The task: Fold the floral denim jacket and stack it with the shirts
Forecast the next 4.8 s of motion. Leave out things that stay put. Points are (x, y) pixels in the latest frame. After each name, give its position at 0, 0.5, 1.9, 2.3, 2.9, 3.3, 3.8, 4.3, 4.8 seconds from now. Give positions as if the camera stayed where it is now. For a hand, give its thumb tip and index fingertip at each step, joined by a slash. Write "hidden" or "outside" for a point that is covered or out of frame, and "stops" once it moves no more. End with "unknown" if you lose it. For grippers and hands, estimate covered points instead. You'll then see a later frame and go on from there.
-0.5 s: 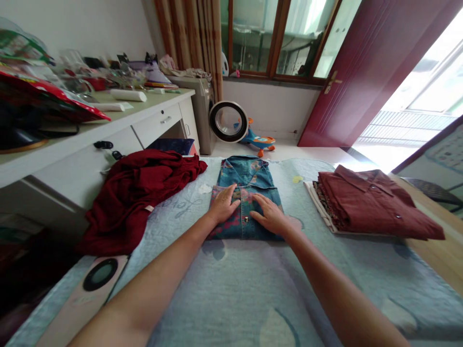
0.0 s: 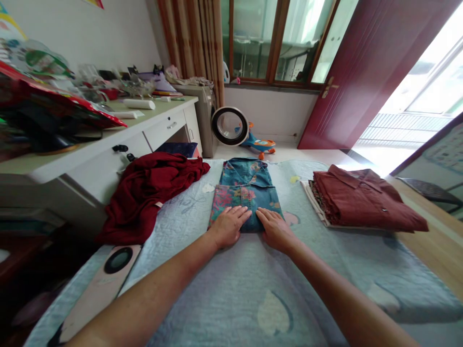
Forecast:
floral denim jacket: (245, 195) (245, 194) (249, 183) (250, 175) (248, 171) (248, 171) (247, 171) (247, 170) (249, 167)
left hand: (239, 231)/(252, 214) (244, 219)/(251, 212) (236, 190)/(243, 185) (238, 164)/(238, 162) (230, 165)/(219, 157) (233, 168)/(229, 168) (231, 169)/(228, 168) unknown
right hand: (265, 230)/(255, 213) (259, 211)/(253, 202) (251, 188)/(245, 184) (267, 174)/(264, 176) (266, 172)/(265, 172) (265, 171)/(266, 170) (265, 172)/(267, 170) (262, 169)/(265, 170) (265, 166)/(268, 164)

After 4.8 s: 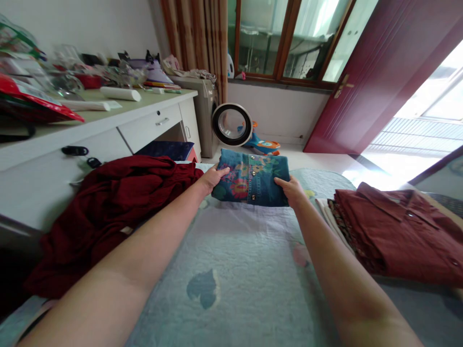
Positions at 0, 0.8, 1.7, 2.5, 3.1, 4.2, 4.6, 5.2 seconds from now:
floral denim jacket: (252, 179) (251, 304) (252, 329) (249, 302) (244, 310) (249, 315) stops
left hand: (232, 171)/(232, 167) (203, 295)/(203, 277) (237, 303)/(245, 266) (251, 296)/(248, 262) (214, 242)/(210, 229) (234, 277)/(242, 274) (241, 300)/(242, 297) (246, 293)/(245, 302)
right hand: (273, 179)/(276, 176) (307, 301)/(302, 284) (276, 299)/(268, 264) (266, 264)/(275, 241) (270, 270)/(272, 247) (256, 294)/(246, 275) (256, 300)/(248, 286) (256, 303)/(253, 300)

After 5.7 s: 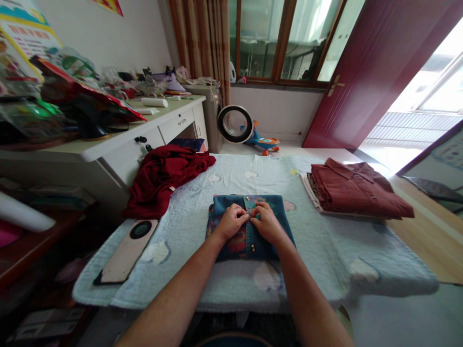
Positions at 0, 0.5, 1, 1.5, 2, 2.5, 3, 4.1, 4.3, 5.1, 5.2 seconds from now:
floral denim jacket: (250, 227) (248, 227) (249, 227) (249, 226) (250, 227) (249, 227) (249, 226) (250, 226) (249, 227) (252, 217) (255, 205)
left hand: (248, 215)/(247, 220) (247, 217)/(249, 220) (249, 219)/(248, 218) (248, 216)/(248, 218) (245, 216)/(245, 220) (243, 217)/(244, 216) (245, 218)/(250, 205) (230, 217)/(222, 199) (221, 214)/(207, 195) (222, 205)/(220, 191) (222, 199)/(218, 182)
right hand: (253, 219)/(252, 218) (253, 218)/(253, 219) (253, 218)/(253, 219) (253, 218)/(252, 218) (252, 219)/(252, 220) (254, 218)/(253, 219) (256, 213)/(254, 209) (273, 210)/(279, 199) (278, 213)/(284, 201) (284, 206)/(277, 207) (287, 201)/(281, 198)

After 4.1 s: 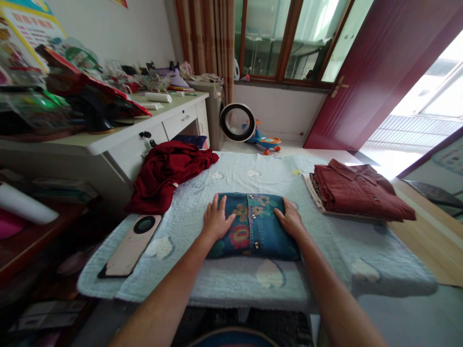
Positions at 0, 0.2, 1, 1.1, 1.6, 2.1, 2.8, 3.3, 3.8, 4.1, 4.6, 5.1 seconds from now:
floral denim jacket: (252, 225) (252, 226) (257, 215) (260, 203) (259, 200) (253, 220) stops
left hand: (233, 215)/(226, 197) (224, 212)/(211, 192) (227, 202)/(225, 188) (228, 197)/(223, 179) (225, 200)/(226, 194) (213, 218)/(212, 213) (218, 212)/(222, 203) (258, 231)/(260, 213) (260, 211)/(259, 196) (258, 209)/(258, 196) (258, 211)/(254, 196) (242, 195)/(243, 190)
right hand: (276, 209)/(282, 198) (281, 212)/(287, 201) (288, 206)/(281, 206) (291, 201)/(285, 197) (289, 202)/(287, 201) (295, 229)/(290, 222) (288, 224)/(289, 224) (290, 235)/(290, 225) (292, 224)/(291, 213) (261, 199)/(261, 189) (261, 204)/(269, 195) (266, 196)/(269, 195)

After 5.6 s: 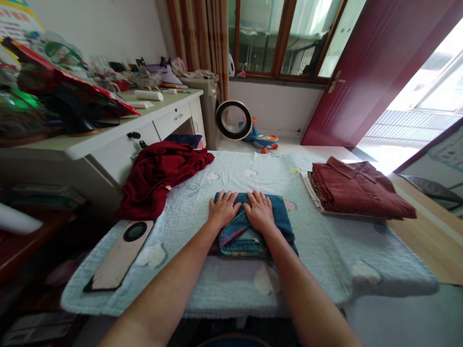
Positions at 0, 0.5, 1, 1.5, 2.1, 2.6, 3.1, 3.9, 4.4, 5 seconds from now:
left hand: (240, 204)/(238, 193) (240, 204)/(236, 193) (255, 202)/(255, 193) (270, 219)/(269, 206) (269, 217)/(268, 204) (268, 217)/(268, 205) (268, 217)/(268, 205) (269, 218)/(268, 205) (269, 219)/(269, 205) (265, 208)/(264, 201)
right hand: (246, 204)/(248, 192) (246, 203)/(257, 193) (265, 208)/(269, 199) (283, 218)/(287, 211) (289, 219)/(288, 210) (290, 223)/(289, 213) (287, 225)/(288, 215) (292, 224)/(293, 219) (277, 221)/(275, 206) (286, 231)/(290, 219)

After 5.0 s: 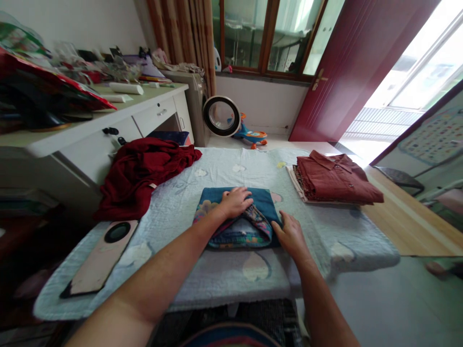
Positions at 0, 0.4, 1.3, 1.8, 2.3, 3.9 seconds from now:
floral denim jacket: (237, 218) (239, 218) (237, 214) (226, 210) (225, 209) (239, 215)
left hand: (252, 201)/(252, 194) (243, 194)/(239, 190) (242, 188)/(238, 188) (218, 188)/(217, 199) (221, 187)/(220, 192) (220, 198)/(218, 199)
right hand: (273, 220)/(276, 210) (270, 228)/(278, 233) (275, 214)/(274, 217) (265, 195)/(263, 197) (247, 212)/(252, 204) (266, 213)/(277, 202)

